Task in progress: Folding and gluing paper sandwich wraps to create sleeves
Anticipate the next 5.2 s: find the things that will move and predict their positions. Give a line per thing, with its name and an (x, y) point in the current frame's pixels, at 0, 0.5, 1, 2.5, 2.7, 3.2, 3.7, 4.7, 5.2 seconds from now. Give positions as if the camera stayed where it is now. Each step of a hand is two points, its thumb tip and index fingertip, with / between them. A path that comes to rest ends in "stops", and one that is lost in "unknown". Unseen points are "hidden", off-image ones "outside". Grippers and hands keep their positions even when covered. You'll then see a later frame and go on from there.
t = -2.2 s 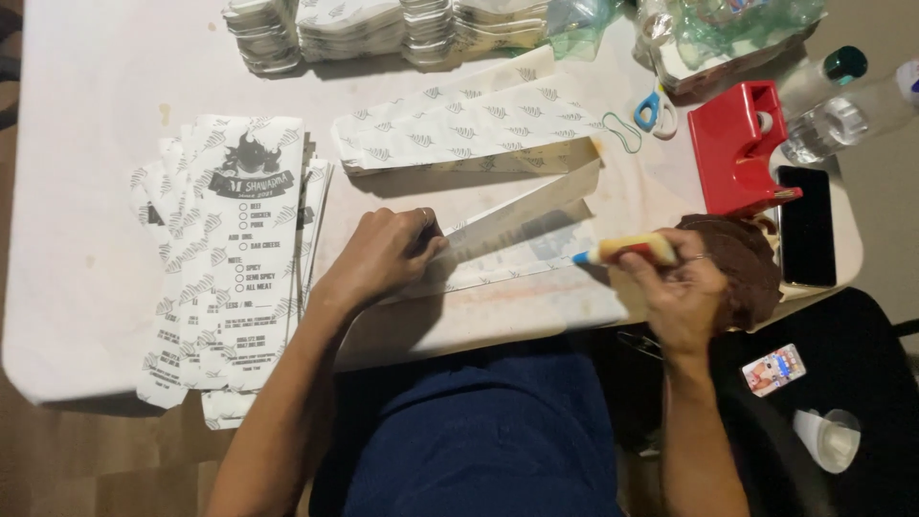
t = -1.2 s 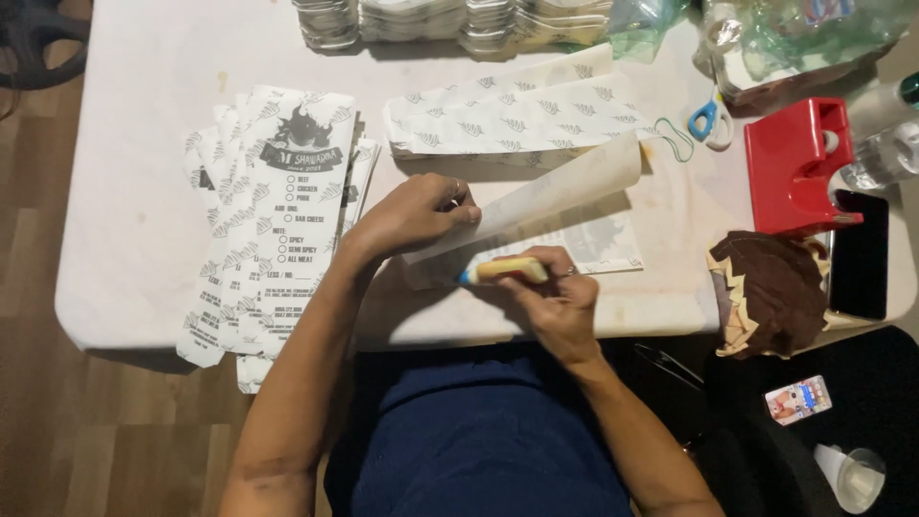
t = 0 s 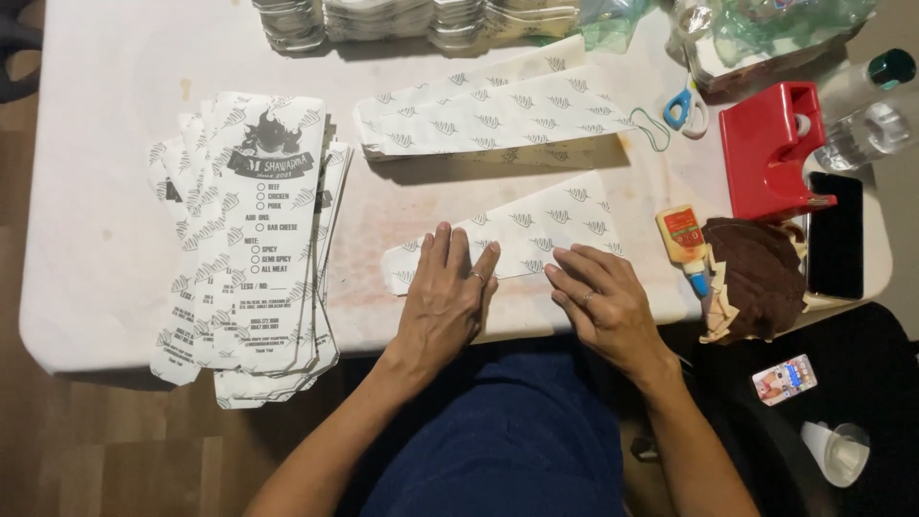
printed white paper sandwich wrap: (505, 240) (500, 242) (506, 244) (530, 327) (536, 334) (534, 316) (501, 274) stops
left hand: (496, 276)/(496, 247) (466, 279)/(467, 241) (551, 292)/(522, 231) (456, 335)/(452, 317) (451, 347)/(448, 331) (447, 323)/(446, 311) (484, 309)/(488, 286) (530, 328)/(511, 250) (493, 318)/(412, 219)
right hand: (549, 285)/(545, 270) (523, 253)/(511, 210) (525, 269)/(531, 202) (609, 316)/(598, 298) (626, 314)/(630, 296) (629, 296)/(629, 285) (549, 334)/(548, 294) (535, 315)/(575, 229) (535, 314)/(590, 218)

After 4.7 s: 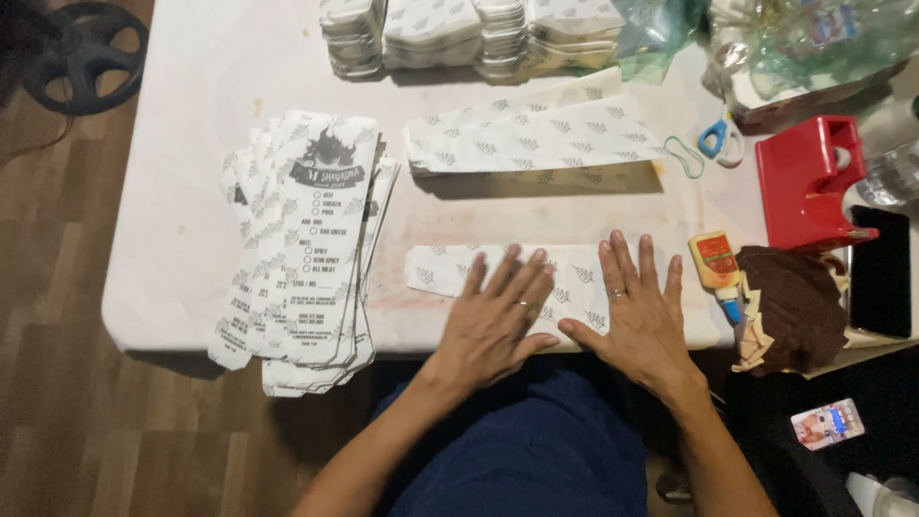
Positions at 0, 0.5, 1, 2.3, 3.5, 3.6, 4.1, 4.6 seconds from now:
small glue bottle with blue nozzle: (717, 267) (717, 267) (717, 267) (726, 261) (717, 276) (716, 276) (531, 284) (713, 260)
printed white paper sandwich wrap: (528, 283) (526, 280) (544, 315) (525, 126) stops
printed white paper sandwich wrap: (314, 234) (314, 234) (314, 234) (563, 256) (562, 250) (560, 250) (557, 244) (562, 259)
left hand: (554, 340)/(538, 264) (518, 327)/(447, 230) (497, 356)/(512, 295) (505, 293)/(501, 283) (490, 246)/(484, 246) (489, 243)/(483, 244) (489, 231)/(482, 237) (508, 284)/(499, 279)
right hand: (559, 328)/(602, 247) (559, 327)/(617, 238) (605, 222)/(641, 177) (713, 272)/(732, 249) (711, 276)/(751, 258) (706, 275)/(745, 257) (529, 294)/(549, 268) (705, 255)/(746, 222)

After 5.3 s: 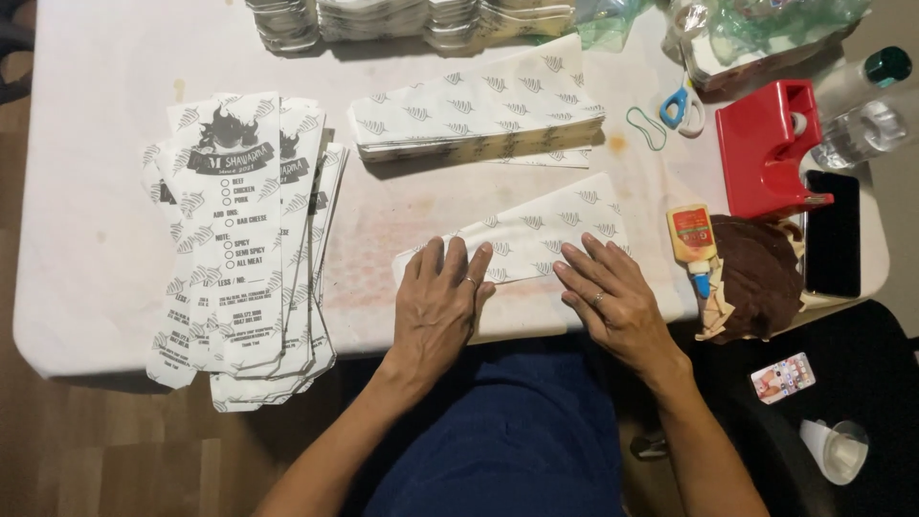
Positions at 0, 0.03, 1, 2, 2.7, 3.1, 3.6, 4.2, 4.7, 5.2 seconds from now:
small glue bottle with blue nozzle: (692, 240) (692, 240) (692, 240) (692, 240) (692, 240) (692, 240) (692, 240) (692, 240) (700, 240) (664, 244)
printed white paper sandwich wrap: (517, 241) (517, 241) (512, 244) (505, 245) (513, 245) (517, 242) (510, 309) (485, 104) stops
printed white paper sandwich wrap: (234, 230) (234, 230) (234, 230) (234, 230) (234, 230) (234, 230) (234, 230) (512, 219) (524, 226) (523, 231)
left hand: (493, 282)/(488, 248) (493, 282)/(488, 247) (471, 278)/(459, 241) (457, 275)/(431, 225) (460, 281)/(446, 244) (435, 279)/(421, 244) (467, 331)/(496, 298) (298, 243)/(282, 209) (464, 265)/(471, 252) (444, 241)/(454, 229)
right hand: (559, 290)/(551, 266) (559, 290)/(550, 267) (537, 261)/(534, 226) (555, 270)/(561, 191) (546, 287)/(548, 203) (571, 258)/(606, 182) (601, 164)/(599, 126) (566, 240)/(546, 211) (686, 235)/(721, 203) (678, 242)/(722, 228)

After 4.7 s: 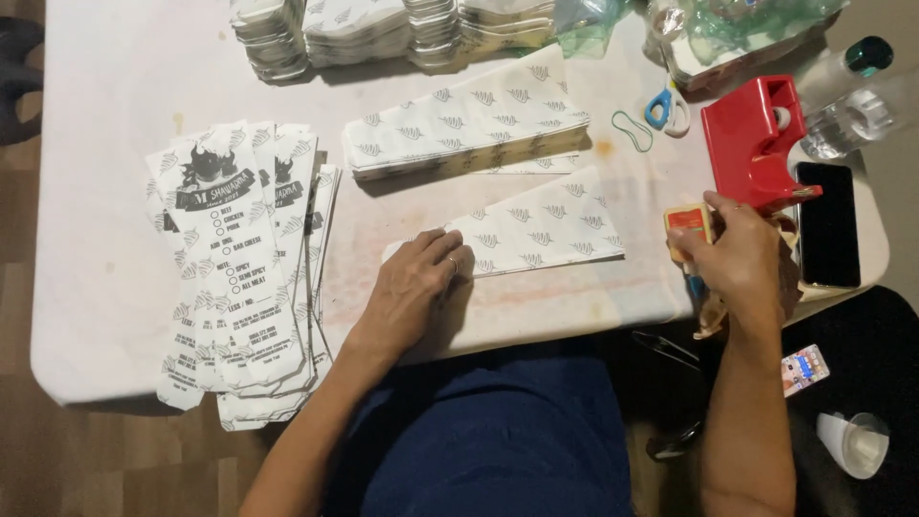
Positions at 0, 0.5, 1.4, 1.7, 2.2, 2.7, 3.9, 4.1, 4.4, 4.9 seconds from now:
small glue bottle with blue nozzle: (689, 237) (648, 244) (666, 248) (606, 257) (451, 280) (678, 237) (673, 231) stops
printed white paper sandwich wrap: (514, 233) (515, 237) (517, 240) (509, 240) (518, 236) (514, 238) (498, 242) stops
left hand: (456, 274)/(461, 261) (436, 251)/(444, 240) (443, 244)/(441, 239) (443, 231)/(436, 234) (446, 227)/(438, 238) (462, 280)/(454, 282) (433, 283)/(437, 283) (430, 282)/(435, 283) (447, 295)/(457, 276) (466, 305)/(461, 276)
right hand: (676, 233)/(708, 200) (664, 241)/(705, 225) (659, 243)/(686, 230) (604, 255)/(626, 241) (444, 286)/(460, 264) (687, 211)/(709, 191) (581, 258)/(581, 261) (579, 260)/(581, 263) (572, 275)/(565, 256) (536, 248)/(552, 234)

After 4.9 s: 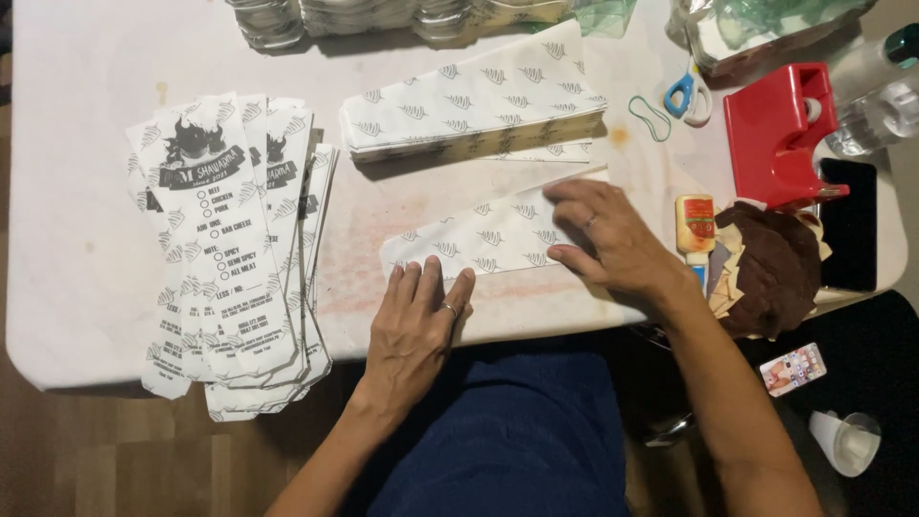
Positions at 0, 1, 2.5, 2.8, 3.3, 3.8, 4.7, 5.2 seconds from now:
printed white paper sandwich wrap: (503, 234) (509, 235) (509, 242) (504, 238) (512, 239) (503, 240) (502, 90) (479, 95)
printed white paper sandwich wrap: (218, 234) (218, 234) (218, 234) (218, 234) (218, 234) (218, 234) (428, 240) (508, 254)
left hand: (472, 304)/(468, 273) (479, 263)/(476, 232) (503, 237)/(501, 209) (422, 270)/(405, 236) (484, 266)/(468, 210) (532, 321)/(502, 225) (378, 305)/(349, 248) (267, 253)/(233, 219)
right hand: (548, 246)/(565, 231) (563, 267)/(565, 178) (566, 266)/(567, 179) (565, 265)/(568, 177) (486, 323)/(488, 204) (525, 317)/(557, 208) (530, 141)/(517, 85) (539, 286)/(524, 250)

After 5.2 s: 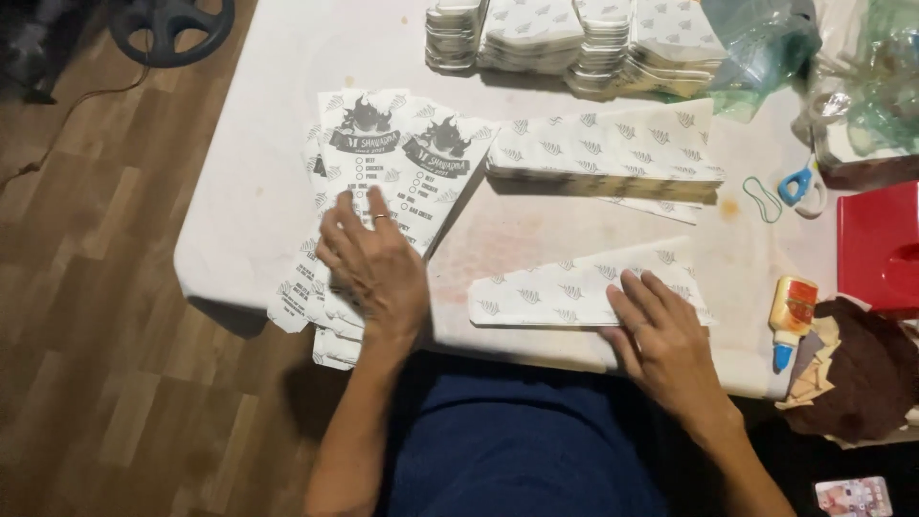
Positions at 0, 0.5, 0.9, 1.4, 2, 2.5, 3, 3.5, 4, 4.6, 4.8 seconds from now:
small glue bottle with blue nozzle: (791, 314) (791, 314) (786, 316) (781, 312) (739, 313) (794, 323) (616, 304) (673, 288) (810, 318) stops
printed white paper sandwich wrap: (596, 290) (599, 294) (598, 284) (613, 275) (609, 276) (612, 274) (609, 271) (621, 276) (607, 280) stops
left hand: (396, 233)/(383, 198) (565, 312)/(555, 318) (554, 298)/(560, 306) (554, 273)/(556, 267) (569, 267)/(570, 257) (569, 262)/(568, 254) (570, 248)/(566, 249) (569, 275)/(564, 273) (552, 300)/(556, 307) (531, 298)/(534, 302) (535, 301)/(537, 303)
right hand: (623, 326)/(619, 289) (791, 326)/(836, 303) (772, 309)/(812, 297) (772, 313)/(808, 304) (707, 317)/(735, 301) (760, 316)/(800, 306) (607, 308)/(628, 293) (661, 287)/(676, 281) (731, 303)/(746, 280) (674, 322)/(670, 314) (674, 323)/(670, 314)

